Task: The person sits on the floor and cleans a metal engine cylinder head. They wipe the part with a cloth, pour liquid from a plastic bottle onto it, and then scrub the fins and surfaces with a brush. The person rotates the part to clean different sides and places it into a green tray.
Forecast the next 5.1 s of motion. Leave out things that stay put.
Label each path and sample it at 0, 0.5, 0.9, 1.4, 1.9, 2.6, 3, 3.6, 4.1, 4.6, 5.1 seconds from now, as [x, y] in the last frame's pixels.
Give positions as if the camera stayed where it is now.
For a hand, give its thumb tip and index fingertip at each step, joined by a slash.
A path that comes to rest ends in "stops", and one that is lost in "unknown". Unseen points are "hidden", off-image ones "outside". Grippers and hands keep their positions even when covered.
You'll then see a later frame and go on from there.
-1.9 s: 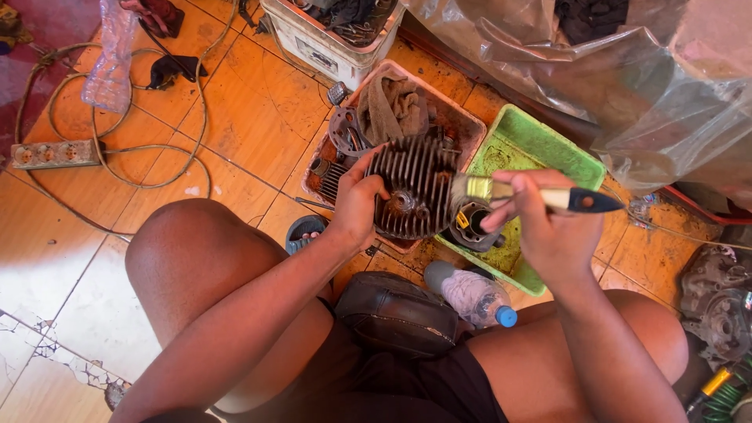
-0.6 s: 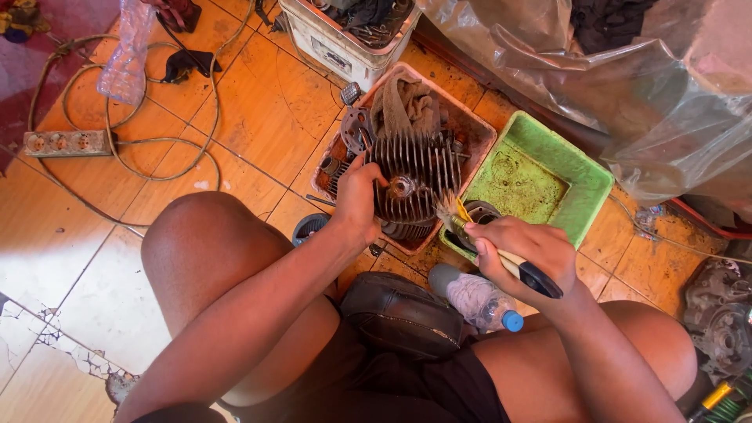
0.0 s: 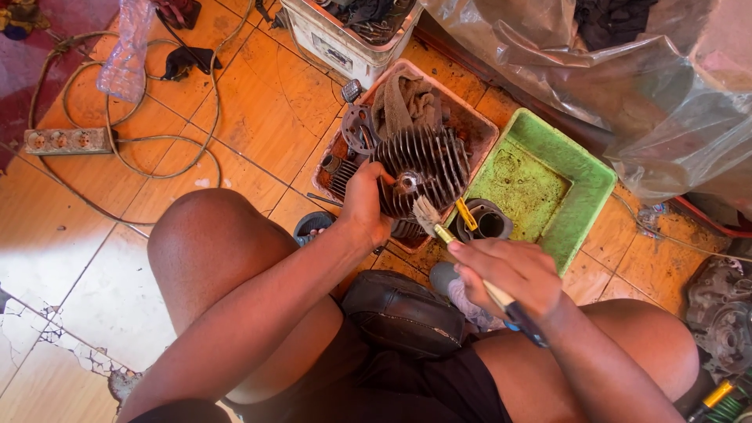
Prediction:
finned metal cylinder head: [419, 174] [414, 175] [423, 175] [428, 168] [424, 169] [429, 172] [426, 175] [425, 187] [429, 204] [443, 216] [468, 233]
wooden paintbrush with black tip: [478, 269] [493, 242] [481, 262] [445, 277] [462, 262] [468, 264] [465, 242] [501, 197] [513, 182] [511, 170] [603, 263]
left hand: [389, 181]/[385, 156] [387, 183]/[385, 159] [397, 183]/[391, 157] [399, 178]/[393, 170] [397, 178]/[393, 177] [398, 185]/[392, 163] [402, 182]/[391, 147] [422, 191]/[403, 150] [420, 200]/[407, 163] [431, 215]/[427, 166] [445, 238]/[430, 183]
right hand: [471, 264]/[458, 254] [485, 241]/[477, 227] [472, 257]/[461, 244] [432, 272]/[427, 261] [442, 274]/[441, 260] [445, 267]/[452, 271] [452, 235]/[443, 221] [497, 182]/[482, 184] [507, 168]/[499, 178] [519, 155]/[502, 162] [583, 251]/[573, 236]

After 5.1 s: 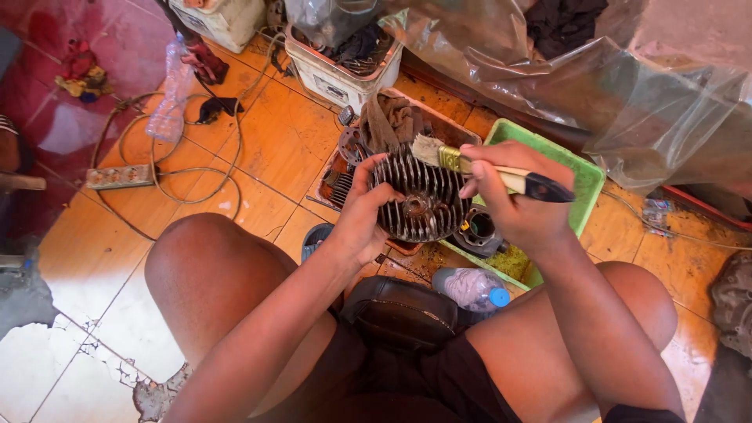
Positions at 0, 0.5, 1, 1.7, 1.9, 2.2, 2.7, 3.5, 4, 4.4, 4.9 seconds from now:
finned metal cylinder head: [418, 195] [443, 216] [437, 206] [416, 117] [391, 111] [396, 139] [378, 154] [382, 165] [386, 167] [387, 175] [390, 181]
wooden paintbrush with black tip: [492, 170] [556, 184] [530, 186] [591, 170] [558, 159] [451, 175] [452, 184] [459, 171] [444, 163] [431, 170] [454, 152]
left hand: [395, 196]/[384, 156] [375, 211]/[396, 181] [351, 184]/[426, 158] [338, 70]/[433, 59] [351, 64]/[379, 90] [373, 104]/[403, 114] [350, 119]/[378, 135] [368, 126]/[389, 150] [373, 141]/[393, 157] [373, 150]/[391, 169] [393, 180]/[402, 146]
right hand: [475, 162]/[466, 152] [548, 173]/[531, 160] [531, 177]/[518, 156] [614, 182]/[600, 155] [555, 177]/[548, 145] [439, 187]/[427, 157] [434, 183]/[436, 169] [445, 169]/[431, 166] [434, 164]/[421, 158] [425, 176]/[414, 168] [441, 145]/[428, 148]

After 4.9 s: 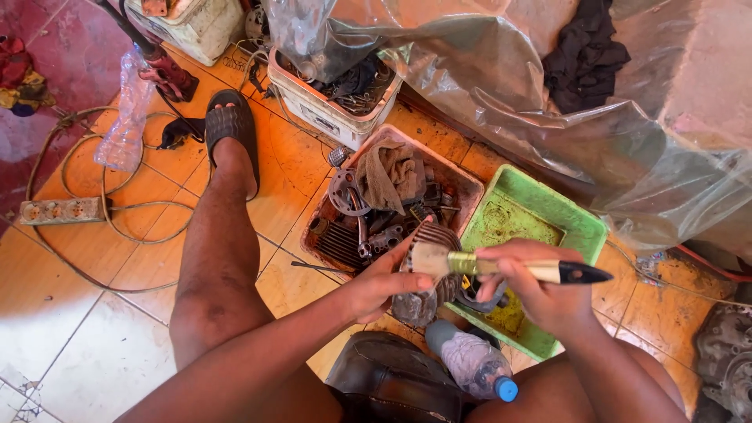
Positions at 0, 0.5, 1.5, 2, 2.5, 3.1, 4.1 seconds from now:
finned metal cylinder head: [425, 275] [421, 279] [407, 295] [389, 299] [395, 289] [383, 275] [436, 290]
wooden paintbrush with black tip: [511, 267] [511, 249] [546, 250] [536, 298] [460, 371] [457, 407] [609, 299]
left hand: [434, 285]/[435, 226] [436, 305]/[435, 225] [352, 256]/[430, 240] [332, 283]/[393, 241] [342, 279]/[389, 253] [331, 268]/[371, 253] [372, 277]/[414, 268]
right hand: [497, 258]/[477, 254] [499, 242]/[489, 233] [558, 237]/[537, 240] [520, 291]/[507, 278] [438, 370]/[443, 358] [435, 402]/[429, 382] [598, 288]/[588, 280]

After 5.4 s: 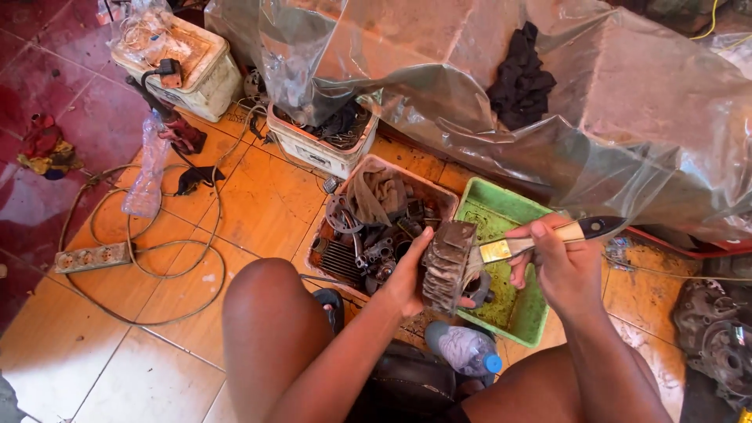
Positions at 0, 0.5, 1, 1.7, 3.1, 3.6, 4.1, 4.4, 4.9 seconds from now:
finned metal cylinder head: [449, 267] [429, 286] [430, 299] [406, 264] [403, 266] [405, 267] [413, 270] [404, 266] [411, 269]
wooden paintbrush with black tip: [541, 240] [523, 228] [487, 248] [462, 240] [450, 269] [439, 295] [473, 248] [448, 292] [456, 233]
left hand: [431, 226]/[459, 229] [410, 251]/[447, 247] [418, 254]/[444, 271] [387, 251]/[416, 254] [367, 244]/[402, 245] stops
right hand: [541, 226]/[516, 235] [542, 210]/[524, 221] [472, 242]/[464, 245] [452, 238]/[446, 228] [438, 278]/[431, 269] [426, 298]/[412, 294] [462, 245]/[459, 251] [431, 288]/[438, 298] [454, 220]/[439, 216]

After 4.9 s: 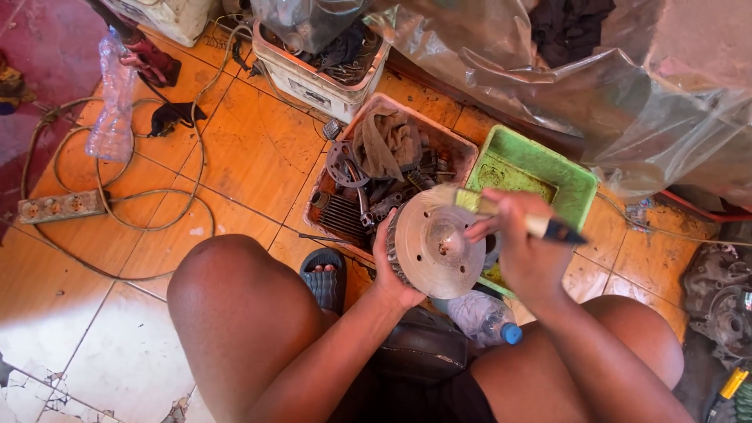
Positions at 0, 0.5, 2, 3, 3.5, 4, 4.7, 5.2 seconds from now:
wooden paintbrush with black tip: [508, 214] [521, 207] [499, 226] [591, 248] [536, 271] [547, 258] [545, 206] [533, 201]
left hand: [380, 211]/[423, 208] [373, 210]/[416, 206] [384, 208]/[427, 193] [413, 249]/[438, 232] [409, 245]/[421, 233] [416, 243]/[423, 234] [404, 244]/[419, 227] [404, 240]/[415, 232]
right hand: [506, 199]/[485, 190] [509, 209]/[507, 203] [454, 262]/[469, 218] [621, 245]/[567, 236] [523, 262]/[500, 262] [533, 245]/[517, 250] [551, 190]/[545, 199] [530, 186]/[540, 202]

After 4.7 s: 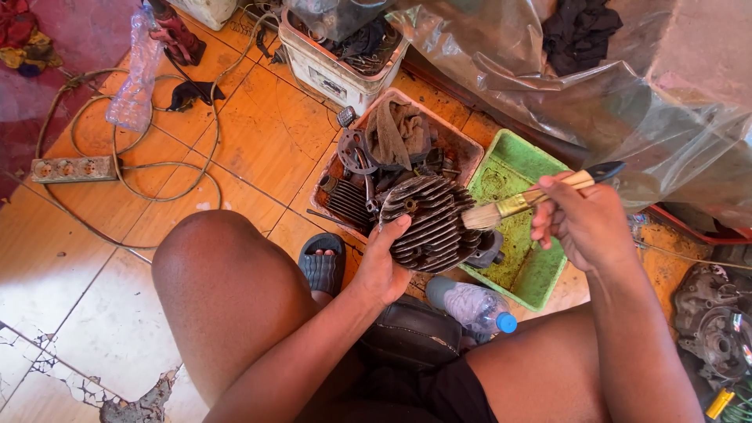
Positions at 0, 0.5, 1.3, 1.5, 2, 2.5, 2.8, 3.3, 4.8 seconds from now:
finned metal cylinder head: [430, 223] [431, 225] [434, 229] [429, 226] [428, 227] [422, 219] [421, 220] [441, 237] [445, 247]
wooden paintbrush with black tip: [542, 195] [531, 190] [545, 178] [565, 195] [499, 237] [495, 252] [528, 255] [497, 240] [542, 200]
left hand: [405, 222]/[420, 209] [405, 218]/[416, 212] [407, 229]/[423, 213] [405, 225]/[417, 212] [407, 222]/[417, 219] [401, 216]/[411, 207] [402, 215]/[412, 208] [420, 232]/[434, 224] [406, 231]/[435, 226]
right hand: [548, 180]/[542, 189] [529, 174]/[537, 191] [543, 163]/[549, 172] [554, 185]/[565, 189] [484, 238]/[485, 226] [480, 249]/[486, 254] [508, 252]/[504, 247] [467, 249]/[477, 246] [535, 187]/[531, 191]

